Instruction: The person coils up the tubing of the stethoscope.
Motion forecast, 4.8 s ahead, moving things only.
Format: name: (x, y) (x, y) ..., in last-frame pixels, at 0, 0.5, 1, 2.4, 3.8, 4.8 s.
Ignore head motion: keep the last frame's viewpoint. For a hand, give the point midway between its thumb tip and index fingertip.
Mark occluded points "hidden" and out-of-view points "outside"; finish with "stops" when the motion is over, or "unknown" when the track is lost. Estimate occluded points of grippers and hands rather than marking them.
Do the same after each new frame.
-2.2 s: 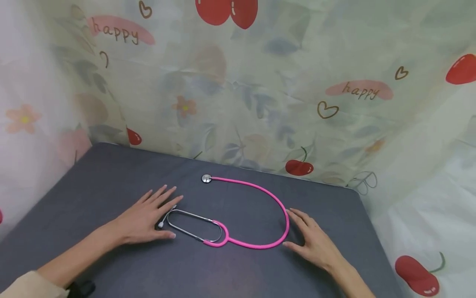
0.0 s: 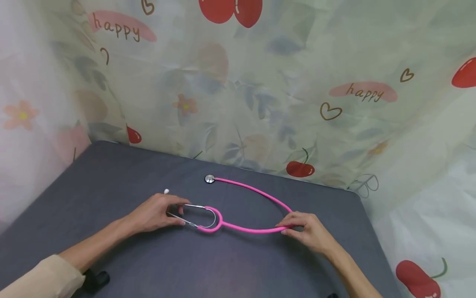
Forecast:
pink stethoscope: (221, 219) (226, 219) (234, 225) (234, 224) (218, 195) (216, 202)
left hand: (190, 211) (196, 212) (204, 215) (218, 216) (201, 196) (204, 202)
right hand: (278, 227) (276, 205) (266, 193) (225, 204) (237, 205) (226, 213)

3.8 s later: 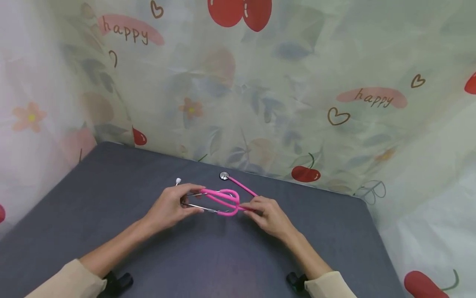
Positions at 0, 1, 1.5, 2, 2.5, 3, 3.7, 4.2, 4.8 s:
pink stethoscope: (223, 199) (221, 206) (223, 216) (224, 215) (226, 220) (227, 224) (226, 220) (219, 196) (214, 184)
left hand: (206, 200) (209, 206) (212, 213) (216, 213) (217, 221) (221, 225) (216, 223) (208, 202) (201, 187)
right hand: (242, 209) (231, 217) (228, 211) (226, 207) (225, 203) (224, 203) (238, 199) stops

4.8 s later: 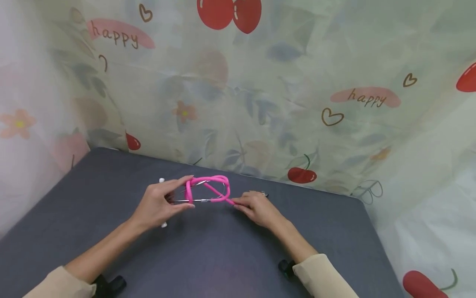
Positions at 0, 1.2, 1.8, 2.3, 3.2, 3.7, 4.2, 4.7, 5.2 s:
pink stethoscope: (208, 187) (195, 187) (192, 188) (191, 189) (205, 208) (210, 216) (211, 223) (210, 223) (212, 216)
left hand: (195, 191) (189, 187) (185, 187) (184, 189) (195, 205) (204, 216) (206, 224) (204, 221) (205, 218)
right hand: (233, 203) (212, 218) (207, 229) (220, 223) (234, 214) (235, 201) (239, 191) (240, 191) (231, 198)

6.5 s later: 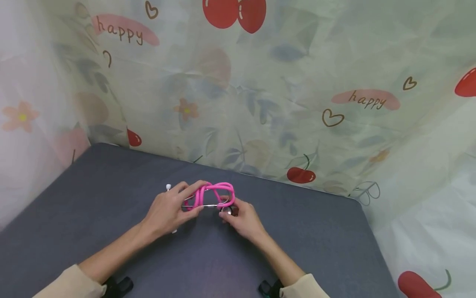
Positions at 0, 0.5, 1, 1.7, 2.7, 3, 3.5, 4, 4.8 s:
pink stethoscope: (207, 195) (205, 188) (208, 191) (209, 198) (212, 205) (212, 204) (212, 206) (214, 209) (214, 209)
left hand: (208, 195) (204, 189) (207, 191) (208, 197) (211, 204) (212, 205) (213, 206) stops
right hand: (221, 205) (221, 205) (216, 210) (231, 196) (224, 206) stops

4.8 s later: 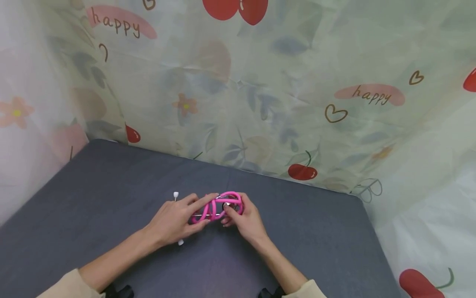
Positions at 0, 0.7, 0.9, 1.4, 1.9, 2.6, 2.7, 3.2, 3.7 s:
pink stethoscope: (214, 207) (214, 206) (214, 206) (214, 210) (215, 213) (214, 216) (214, 215) (217, 213) (219, 215)
right hand: (226, 201) (232, 196) (232, 197) (232, 200) (226, 206) (225, 214) (225, 213) (231, 208) (233, 208)

